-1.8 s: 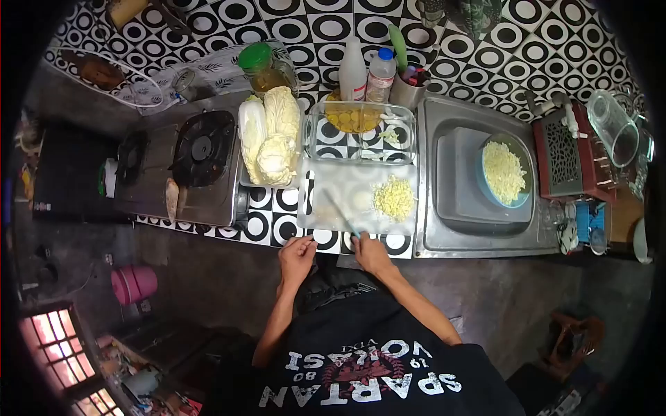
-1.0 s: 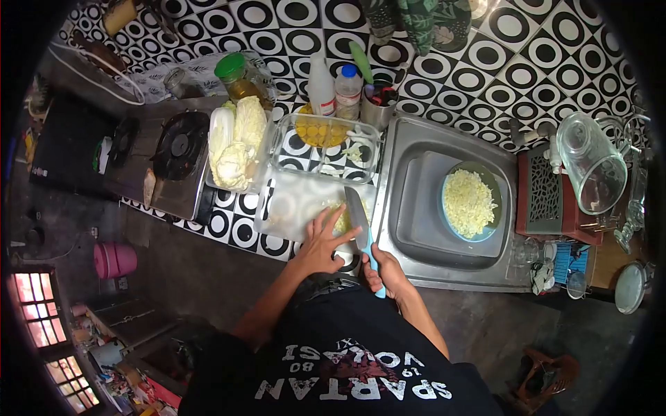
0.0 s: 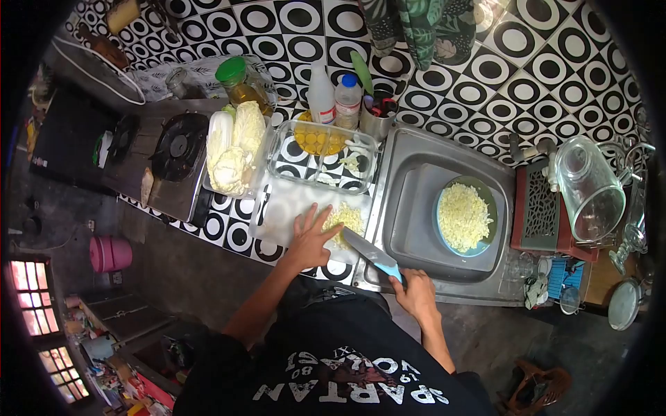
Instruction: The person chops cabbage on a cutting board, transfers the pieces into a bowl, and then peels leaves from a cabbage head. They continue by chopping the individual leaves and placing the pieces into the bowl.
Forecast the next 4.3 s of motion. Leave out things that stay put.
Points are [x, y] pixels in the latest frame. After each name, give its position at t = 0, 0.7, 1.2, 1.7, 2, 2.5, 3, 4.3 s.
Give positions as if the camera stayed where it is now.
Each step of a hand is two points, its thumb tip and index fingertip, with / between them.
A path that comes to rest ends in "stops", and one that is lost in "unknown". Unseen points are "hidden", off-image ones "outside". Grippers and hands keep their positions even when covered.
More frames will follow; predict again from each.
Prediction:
knife with light blue handle: [373, 254] [369, 243] [380, 251] [387, 242] [371, 246] [330, 259] [316, 256] [314, 254]
small bunch of cabbage scraps: [351, 163] [351, 163] [353, 163] [338, 155] [310, 190] [296, 200] [290, 204] [290, 201]
left hand: [323, 252]/[342, 227] [331, 230]/[338, 227] [350, 169]/[354, 154] [340, 164]/[337, 157] [308, 195]/[308, 187] [289, 203]/[288, 194] [284, 211]/[287, 202] [303, 238]/[307, 235]
right hand: [395, 278]/[402, 276] [378, 269]/[379, 271] [388, 273]/[387, 275] [397, 267]/[397, 271] [382, 272]/[383, 276] [343, 282]/[345, 289] [322, 285]/[326, 289] [315, 281]/[321, 288]

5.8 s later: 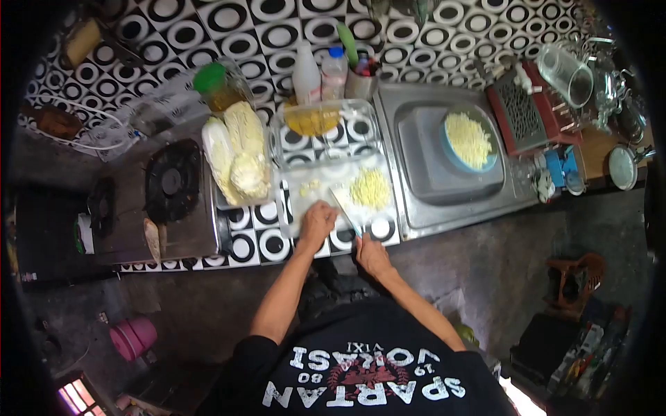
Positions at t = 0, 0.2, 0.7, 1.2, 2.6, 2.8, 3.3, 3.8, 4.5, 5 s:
knife with light blue handle: [349, 214] [344, 211] [342, 215] [342, 216] [340, 219] [338, 208] [334, 209] [342, 232] [353, 225] [351, 229]
left hand: [335, 214]/[332, 214] [335, 214]/[330, 214] [336, 213]/[337, 211] [335, 212]/[329, 213] [331, 212]/[333, 211] [331, 214]/[333, 212] [330, 213]/[333, 212] [315, 188]/[317, 179] [340, 216]/[340, 212] [338, 218]/[340, 215]
right hand: [358, 239]/[365, 244] [356, 234]/[361, 241] [351, 243]/[355, 241] [350, 238]/[355, 244] [341, 245]/[346, 251] [339, 234]/[345, 241] [342, 234]/[347, 240] [351, 258]/[356, 262] [361, 254]/[363, 245] [360, 266]/[360, 244]

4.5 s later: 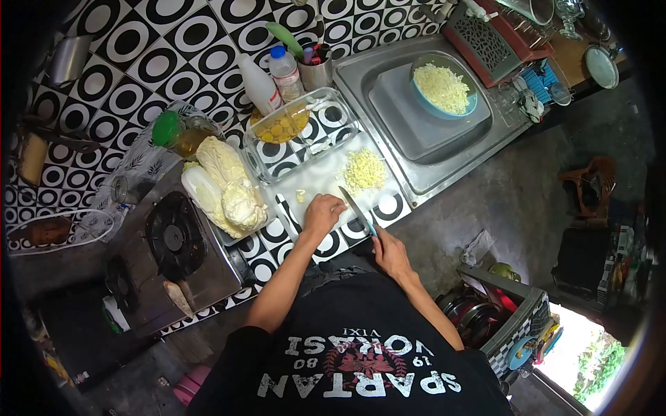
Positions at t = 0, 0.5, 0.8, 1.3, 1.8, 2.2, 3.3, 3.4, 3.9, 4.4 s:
knife with light blue handle: [359, 213] [359, 217] [346, 204] [349, 206] [344, 202] [341, 198] [339, 198] [342, 202] [339, 201] [333, 198]
left hand: [344, 208]/[342, 204] [343, 211]/[343, 208] [341, 209]/[341, 206] [341, 205]/[334, 203] [338, 205]/[339, 204] [337, 206]/[339, 204] [337, 206]/[332, 207] [335, 206]/[330, 208] [333, 206]/[329, 210] [332, 208]/[332, 205]
right hand: [377, 238]/[376, 228] [381, 249]/[373, 228] [369, 234]/[362, 213] [370, 239]/[364, 218] [366, 236]/[359, 215] [363, 230]/[356, 209] [372, 223]/[357, 200] [373, 229]/[359, 208] [370, 226]/[356, 205] [364, 222]/[349, 203]

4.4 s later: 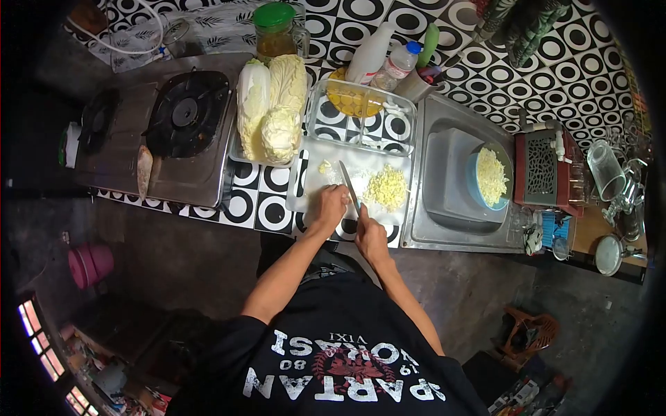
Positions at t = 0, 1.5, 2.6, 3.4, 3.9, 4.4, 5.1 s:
knife with light blue handle: [352, 190] [348, 188] [345, 183] [350, 211] [363, 203] [357, 199] [350, 185]
small bunch of cabbage scraps: [325, 166] [325, 166] [325, 166] [326, 168] [349, 194] hidden hidden
left hand: [344, 198]/[346, 195] [345, 202]/[347, 199] [344, 201]/[345, 199] [325, 171]/[326, 162] [349, 195]/[351, 191] stops
right hand: [361, 229]/[362, 204] [359, 224]/[360, 199] [354, 218]/[357, 192] [362, 248]/[364, 228] [365, 237]/[372, 218] [359, 239]/[366, 217] [357, 224]/[361, 201]

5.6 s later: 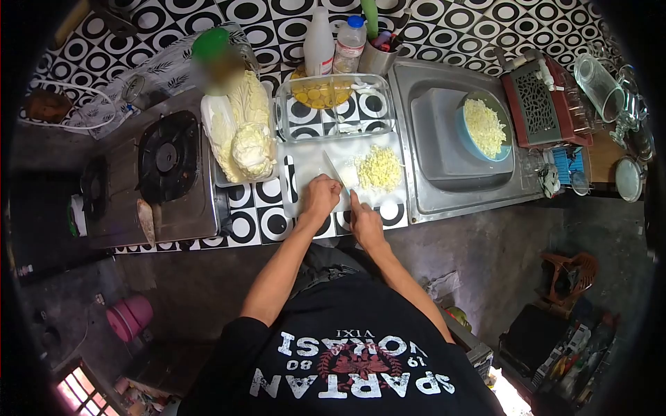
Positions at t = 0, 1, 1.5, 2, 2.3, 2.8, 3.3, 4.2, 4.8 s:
knife with light blue handle: [338, 178] [339, 180] [340, 182] [338, 183] [336, 175] [332, 181] [364, 176] [383, 180] [394, 184]
left hand: [336, 187]/[337, 185] [334, 187]/[336, 184] [333, 187]/[336, 185] [333, 188]/[335, 185] [334, 189]/[334, 186] [287, 216]/[291, 207] [260, 229]/[262, 220] [355, 238]/[355, 228] [428, 214]/[418, 184]
right hand: [355, 214]/[353, 191] [353, 218]/[353, 193] [354, 219]/[352, 195] [351, 218]/[351, 197] [352, 209]/[350, 188] [347, 215]/[347, 194] [368, 208]/[374, 190] [404, 213]/[399, 195] [422, 204]/[425, 168]

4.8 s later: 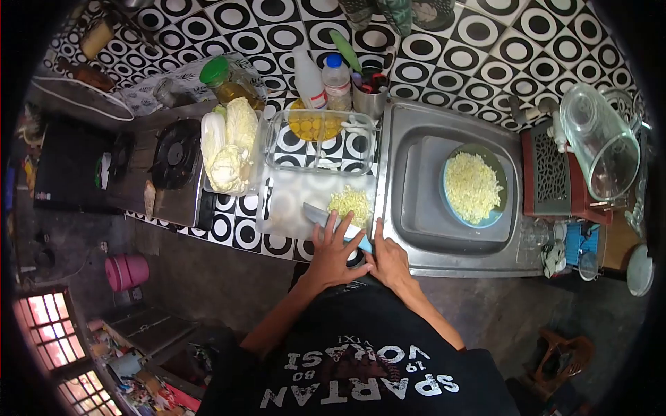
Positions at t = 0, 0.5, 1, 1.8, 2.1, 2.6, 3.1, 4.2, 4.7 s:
knife with light blue handle: [343, 228] [374, 228] [395, 242] [327, 210] [311, 211] [298, 206] [297, 220] stops
left hand: [368, 265]/[365, 234] [352, 237]/[345, 206] [303, 207]/[338, 205] [291, 244]/[279, 231] [305, 239]/[302, 226] [266, 220]/[276, 213] [236, 254]/[248, 226] [213, 153]/[203, 140] [220, 151]/[198, 135]
right hand: [369, 254]/[379, 220] [383, 253]/[384, 236] [387, 252]/[391, 234] [348, 241]/[345, 221] [326, 240]/[324, 218] [302, 221]/[311, 220] [290, 216]/[299, 208] [222, 148]/[238, 111] [252, 108]/[268, 95]

